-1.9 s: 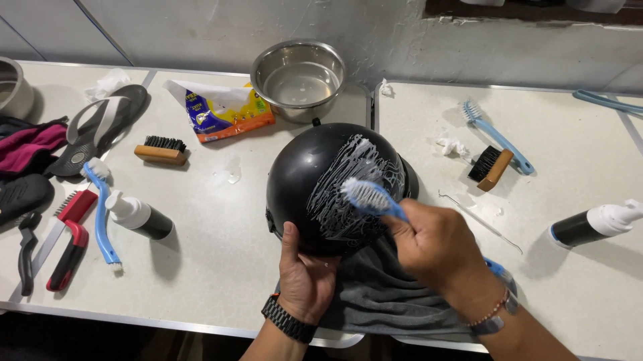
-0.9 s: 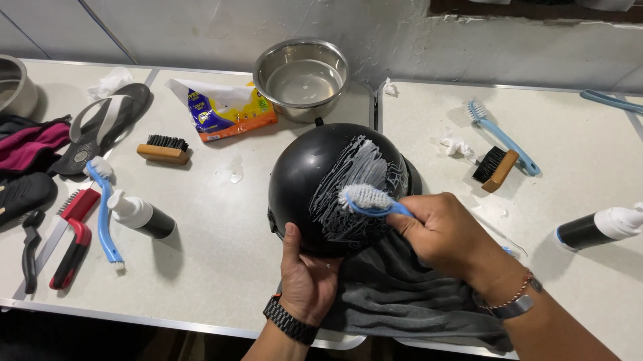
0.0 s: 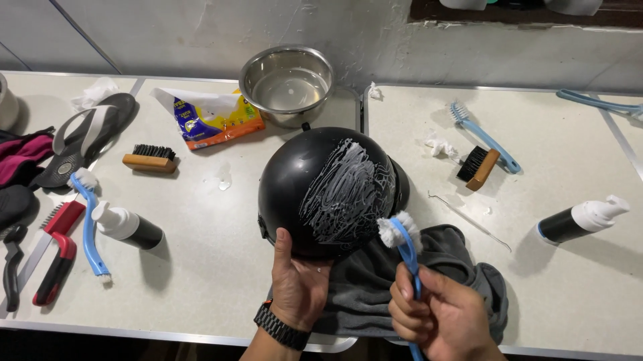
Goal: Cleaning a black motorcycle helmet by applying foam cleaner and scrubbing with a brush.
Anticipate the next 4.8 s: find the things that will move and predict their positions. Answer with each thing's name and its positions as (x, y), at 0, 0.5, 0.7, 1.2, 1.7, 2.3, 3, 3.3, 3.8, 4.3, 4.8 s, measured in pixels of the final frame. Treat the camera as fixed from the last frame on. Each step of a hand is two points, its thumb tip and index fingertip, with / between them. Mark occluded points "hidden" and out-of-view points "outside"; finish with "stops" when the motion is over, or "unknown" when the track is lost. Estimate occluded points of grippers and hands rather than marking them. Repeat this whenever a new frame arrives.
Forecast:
long blue brush with white bristles: (415, 288) (412, 304) (405, 302) (401, 263) (410, 179) (339, 71) (342, 43) (347, 73) (440, 179) (419, 217) (406, 234)
left hand: (279, 229)/(299, 206) (279, 230)/(295, 207) (281, 230)/(300, 204) (280, 231)/(303, 208) (283, 230)/(303, 206) (292, 235)/(304, 213) (290, 230)/(304, 208) (289, 230)/(304, 213) (288, 229)/(307, 208) (282, 227)/(305, 204) (279, 226)/(302, 202)
right hand: (421, 271)/(412, 296) (421, 301)/(403, 318) (415, 288)/(393, 312) (384, 243)/(388, 276) (395, 179)/(392, 191) (318, 70)/(326, 85) (321, 38)/(320, 51) (333, 70)/(332, 84) (441, 147)/(415, 160) (389, 209)/(390, 221) (376, 226)/(378, 231)

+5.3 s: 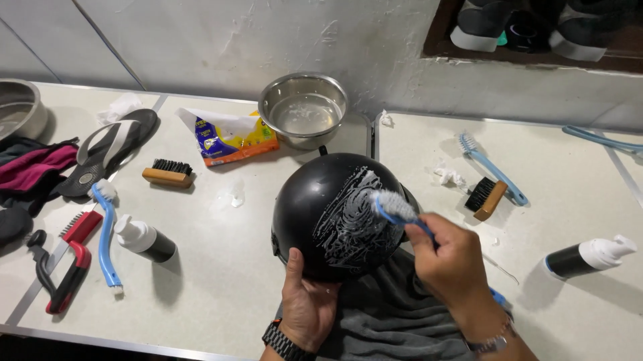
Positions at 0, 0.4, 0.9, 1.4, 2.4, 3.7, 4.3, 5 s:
long blue brush with white bristles: (438, 244) (437, 228) (421, 232) (426, 267) (419, 272) (410, 285) (409, 283) (416, 287)
right hand: (409, 232)/(404, 239) (408, 213)/(412, 229) (387, 224)/(381, 227) (395, 255)/(398, 259) (376, 258)/(388, 275) (374, 273)/(382, 281) (372, 271)/(380, 280) (386, 274)/(391, 289)

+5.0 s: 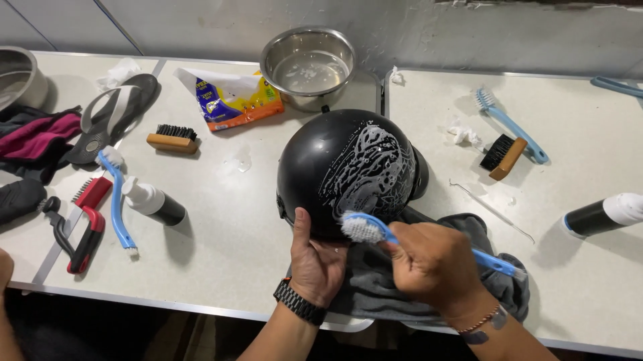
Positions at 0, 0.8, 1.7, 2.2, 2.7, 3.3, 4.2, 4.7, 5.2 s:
long blue brush with white bristles: (427, 246) (440, 234) (423, 239) (435, 241) (430, 245) (437, 237) (426, 247) (422, 239) (437, 226)
right hand: (396, 233)/(401, 248) (397, 219)/(404, 228) (391, 235)/(393, 242) (408, 231)/(405, 239) (399, 236)/(399, 248) (400, 222)/(400, 230) (389, 235)/(391, 238) (383, 233)/(389, 235) (397, 222)/(399, 218)

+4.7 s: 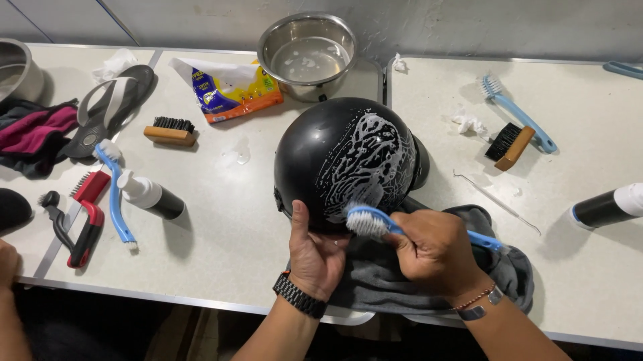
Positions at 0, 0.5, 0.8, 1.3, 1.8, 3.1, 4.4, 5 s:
long blue brush with white bristles: (422, 232) (437, 218) (441, 222) (412, 230) (422, 233) (429, 225) (434, 222) (437, 222)
right hand: (381, 226)/(387, 229) (395, 215)/(398, 211) (398, 218)/(404, 213) (388, 223)/(382, 231) (390, 228)/(392, 237) (389, 224)/(399, 228) (391, 224)/(400, 216) (397, 213)/(399, 216)

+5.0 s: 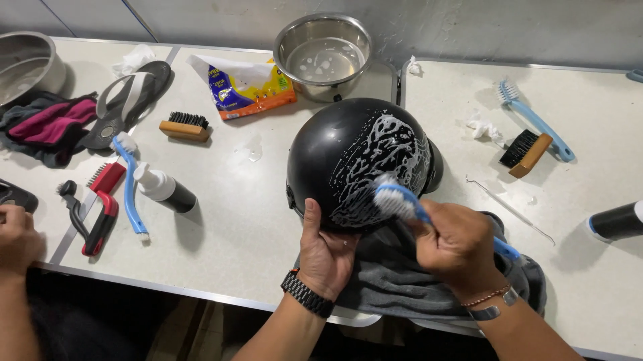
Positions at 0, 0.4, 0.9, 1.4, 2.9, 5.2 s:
black motorcycle helmet: (361, 164) (356, 163) (357, 165) (356, 166) (298, 166) hidden
long blue brush with white bristles: (447, 224) (449, 222) (471, 194) (462, 213) hidden outside
dark gray towel: (412, 275) (412, 275) (412, 275) (412, 275) (463, 268) (387, 223)
left hand: (307, 195)/(333, 180) (305, 194)/(332, 180) (305, 193)/(333, 179) (303, 195)/(327, 178) (149, 199)/(141, 184) unknown
right hand: (406, 214)/(409, 217) (402, 217)/(411, 223) (416, 177)/(430, 188) (413, 202)/(423, 215) (590, 249)/(591, 219) (342, 295)/(314, 245)

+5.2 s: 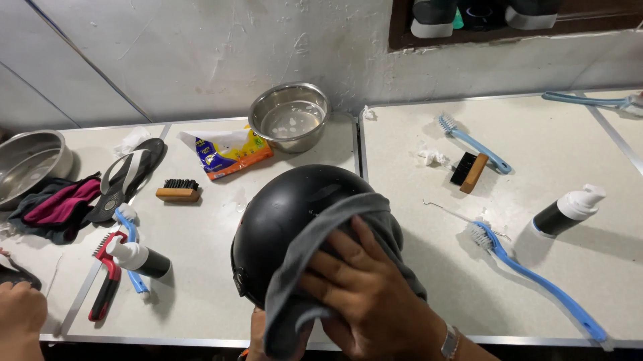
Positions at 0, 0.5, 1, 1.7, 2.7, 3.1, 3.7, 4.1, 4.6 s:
black motorcycle helmet: hidden hidden (328, 233) (192, 187) (258, 197) (269, 197) (333, 225) (333, 231) (333, 232)
long blue brush with white bristles: (527, 273) (527, 273) (527, 273) (527, 273) (527, 273) (527, 273) (529, 279) (467, 278) (354, 275)
dark gray towel: (337, 246) (333, 238) (379, 289) (448, 217) (397, 273) (367, 298) stops
right hand: (320, 315)/(292, 274) (304, 293)/(283, 240) (359, 337)/(354, 312) (467, 206)/(448, 175) (468, 234)/(470, 254) (347, 300)/(344, 260) (500, 262)/(510, 259) (450, 271)/(452, 235) (370, 290)/(363, 258)

